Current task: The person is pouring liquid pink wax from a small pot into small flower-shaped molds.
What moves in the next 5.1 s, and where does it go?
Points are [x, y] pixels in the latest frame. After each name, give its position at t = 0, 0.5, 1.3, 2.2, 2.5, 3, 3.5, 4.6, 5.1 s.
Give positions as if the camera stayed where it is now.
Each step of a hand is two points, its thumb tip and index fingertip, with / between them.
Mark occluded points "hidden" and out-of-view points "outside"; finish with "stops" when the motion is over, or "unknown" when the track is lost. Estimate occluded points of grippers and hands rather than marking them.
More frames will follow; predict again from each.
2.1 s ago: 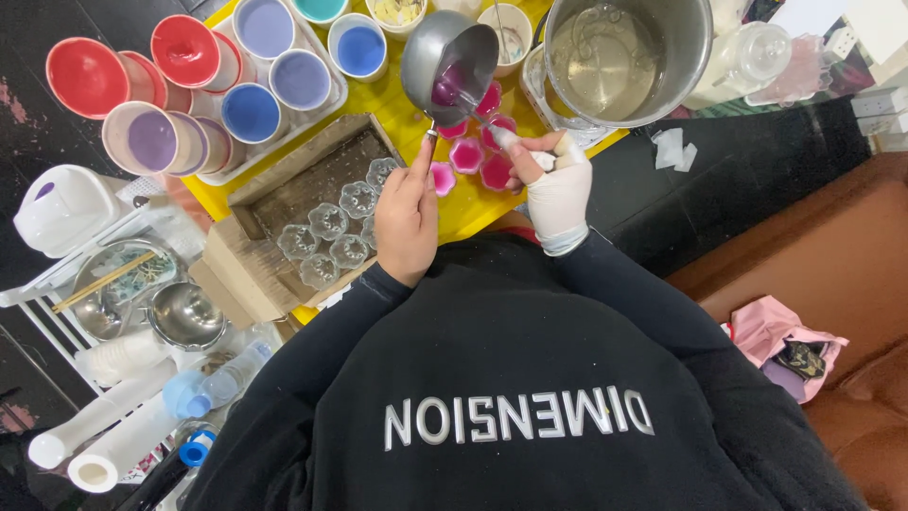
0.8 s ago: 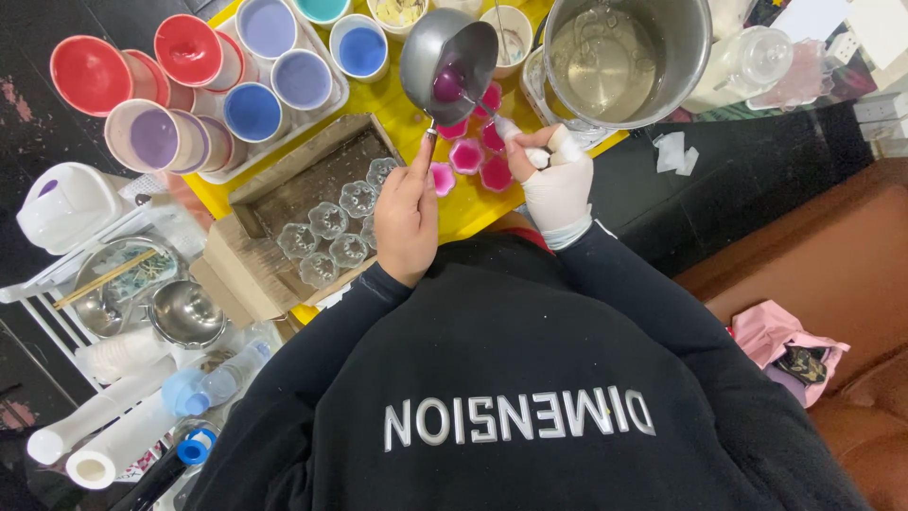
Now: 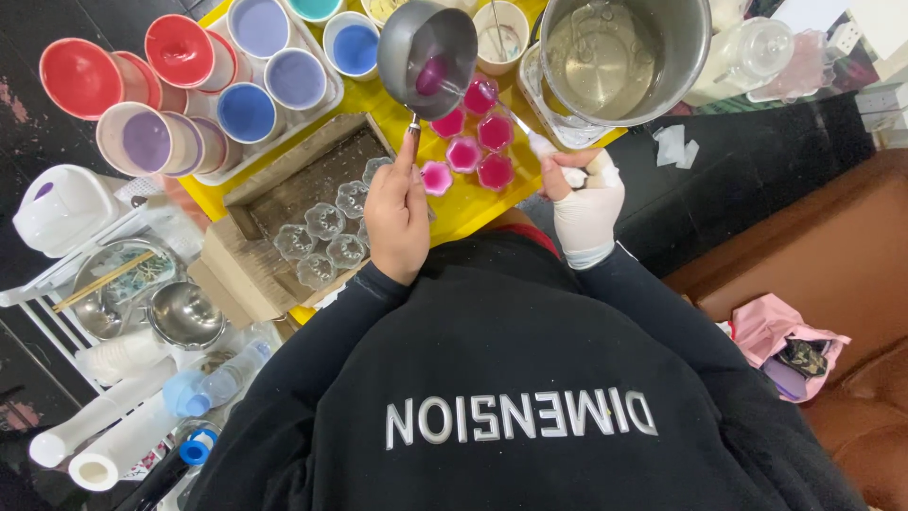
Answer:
small steel pot with brown handle: [427, 58] [427, 59] [431, 63] [441, 72] [446, 76] [443, 80] [520, 45] [528, 62] [533, 67]
metal spoon with white handle: [535, 141] [534, 135] [489, 128] [544, 174] [548, 171] [568, 116] [638, 68] [635, 54] [641, 55]
left hand: [418, 177]/[409, 133] [418, 180]/[407, 136] [416, 180]/[407, 139] [421, 187]/[416, 143] [423, 188]/[420, 145] [397, 192]/[395, 152] [446, 144]/[457, 107] [453, 117]/[470, 101] [455, 115]/[473, 101]
right hand: [548, 165]/[559, 163] [538, 164]/[550, 164] [506, 142]/[516, 141] [545, 207]/[556, 201] [551, 203]/[564, 203] [596, 136]/[615, 134] [675, 85]/[699, 84] [674, 60]/[696, 49] [669, 60]/[682, 46]

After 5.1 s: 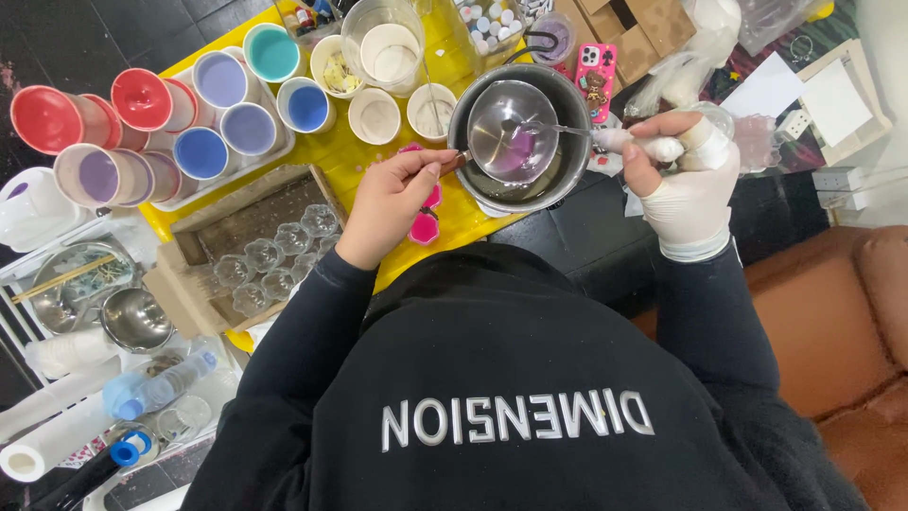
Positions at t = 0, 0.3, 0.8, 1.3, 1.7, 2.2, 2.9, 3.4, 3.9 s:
metal spoon with white handle: [606, 138] [593, 139] [591, 159] [581, 154] [556, 181] [564, 194] [599, 149] [586, 156] [633, 151]
right hand: [629, 145]/[640, 135] [611, 148]/[617, 137] [604, 167]/[616, 164] [596, 163]/[604, 159] [564, 199]/[574, 198] [593, 228]/[564, 216] [611, 171]/[634, 155] [612, 140]/[619, 144] [668, 128]/[678, 137]

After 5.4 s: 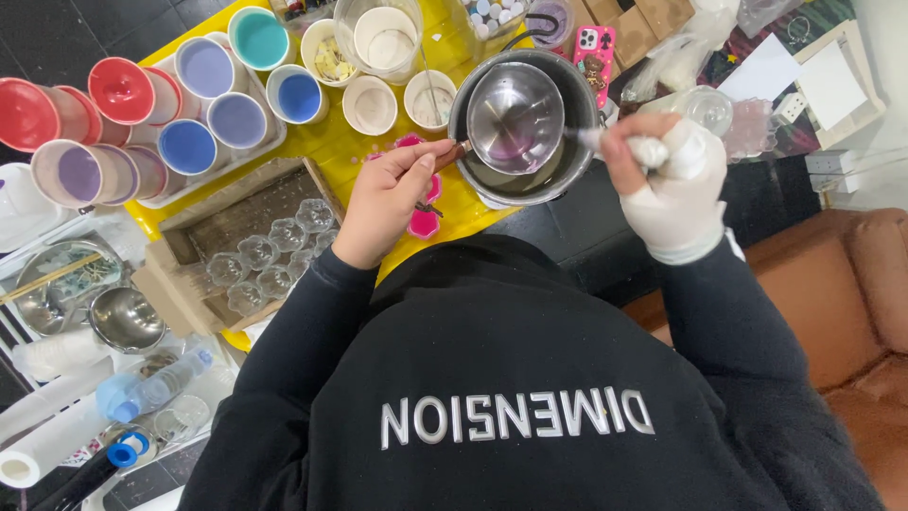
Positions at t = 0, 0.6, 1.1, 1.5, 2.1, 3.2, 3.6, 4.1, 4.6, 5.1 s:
metal spoon with white handle: [590, 138] [580, 190] [589, 177] [589, 148] [570, 160] [570, 186] [589, 166] [590, 179] [599, 183] [601, 186]
right hand: [608, 137]/[620, 137] [575, 210]/[593, 198] [590, 192]/[611, 180] [591, 164]/[609, 150] [573, 176]/[572, 163] [566, 194]/[579, 197] [591, 179]/[611, 167] [590, 210]/[603, 195] [610, 208]/[622, 210] [616, 219]/[624, 216]

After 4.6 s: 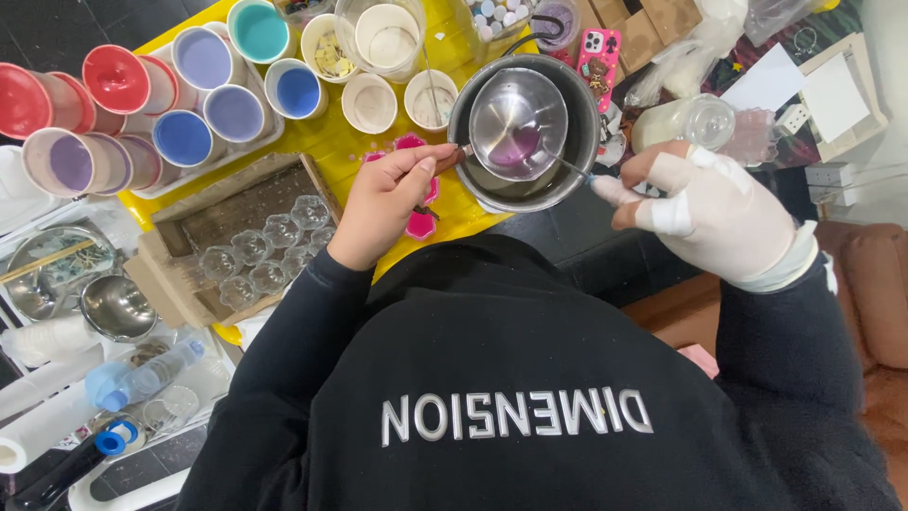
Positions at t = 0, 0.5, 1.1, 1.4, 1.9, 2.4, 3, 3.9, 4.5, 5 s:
metal spoon with white handle: [604, 187] [606, 190] [608, 161] [604, 165] [598, 143] [586, 126] [585, 108] [615, 181] [581, 165] [635, 153]
right hand: [615, 212]/[627, 214] [620, 223]/[628, 220] [604, 185]/[628, 163] [598, 184]/[622, 167] [596, 160]/[617, 151] [596, 107]/[607, 102] [589, 94]/[606, 89] [626, 208]/[622, 201] [583, 191]/[585, 183] [650, 182]/[666, 170]

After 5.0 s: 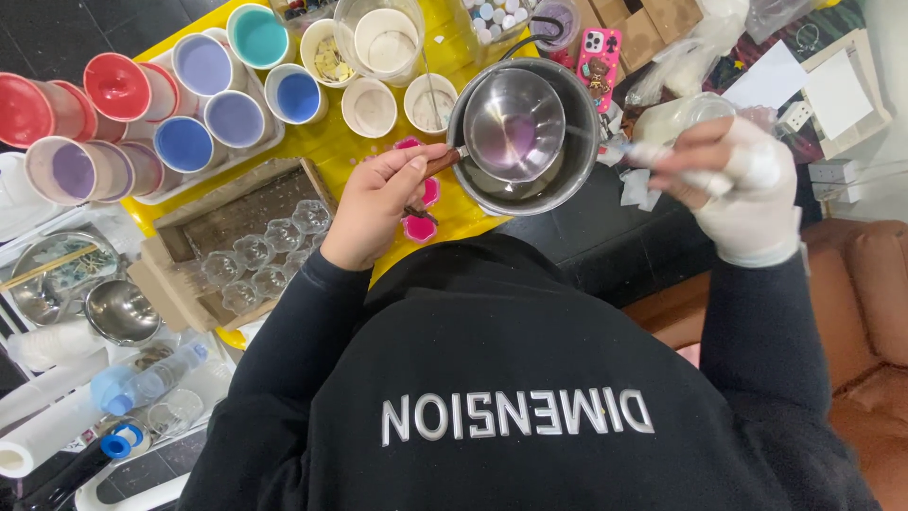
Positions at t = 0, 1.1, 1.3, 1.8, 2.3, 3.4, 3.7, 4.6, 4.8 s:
small steel pot with brown handle: [514, 125] [519, 126] [521, 127] [522, 126] [526, 129] [518, 129] [518, 121] [486, 113] [461, 117]
metal spoon with white handle: [634, 152] [643, 132] [627, 132] [619, 167] [623, 162] [588, 123] [593, 130] [584, 144] [562, 152]
left hand: [424, 163]/[446, 152] [430, 161]/[455, 150] [432, 161]/[457, 149] [435, 162]/[459, 150] [437, 164]/[461, 152] [434, 168]/[456, 154] [433, 166]/[455, 150] [383, 167]/[408, 146] [359, 170]/[384, 148]
right hand: [649, 181]/[665, 168] [673, 128]/[693, 124] [622, 154]/[640, 143] [620, 193]/[635, 174] [624, 178]/[645, 174] [598, 119]/[604, 113] [608, 130]/[616, 121] [599, 160]/[609, 146] [578, 167]/[586, 154]

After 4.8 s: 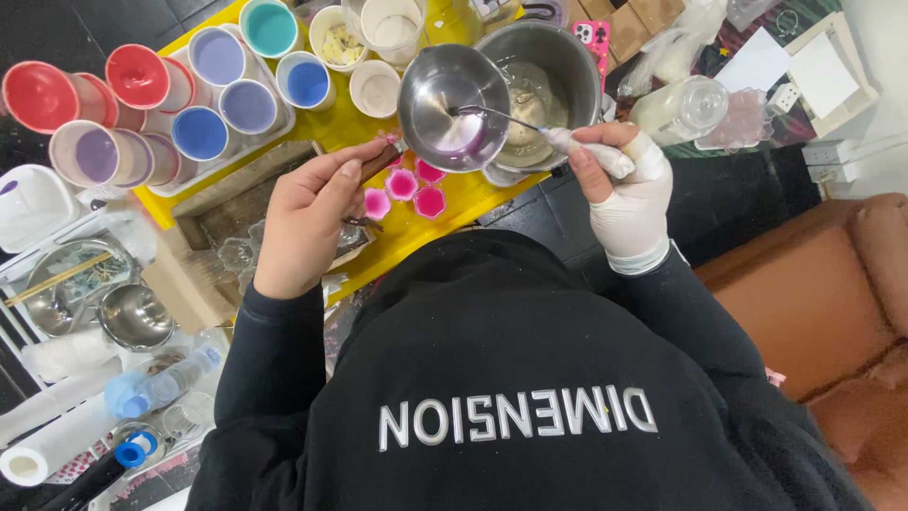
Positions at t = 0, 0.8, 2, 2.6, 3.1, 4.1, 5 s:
small steel pot with brown handle: [454, 108] [369, 104] [364, 92] [390, 104] [406, 108] [389, 98] [408, 108]
metal spoon with white handle: [558, 138] [445, 149] [489, 165] [488, 192] [465, 164] [493, 188] [480, 170]
left hand: [354, 165]/[379, 142] [323, 190]/[327, 160] [340, 189]/[342, 156] [358, 195]/[361, 163] [367, 200]/[374, 172] [358, 192]/[362, 162] [369, 201]/[378, 174]
right hand: [575, 152]/[582, 138] [442, 165]/[449, 154] [512, 167]/[513, 169] [489, 207]/[496, 206] [471, 174]/[476, 171] [494, 202]/[503, 201] [501, 172]/[502, 172]

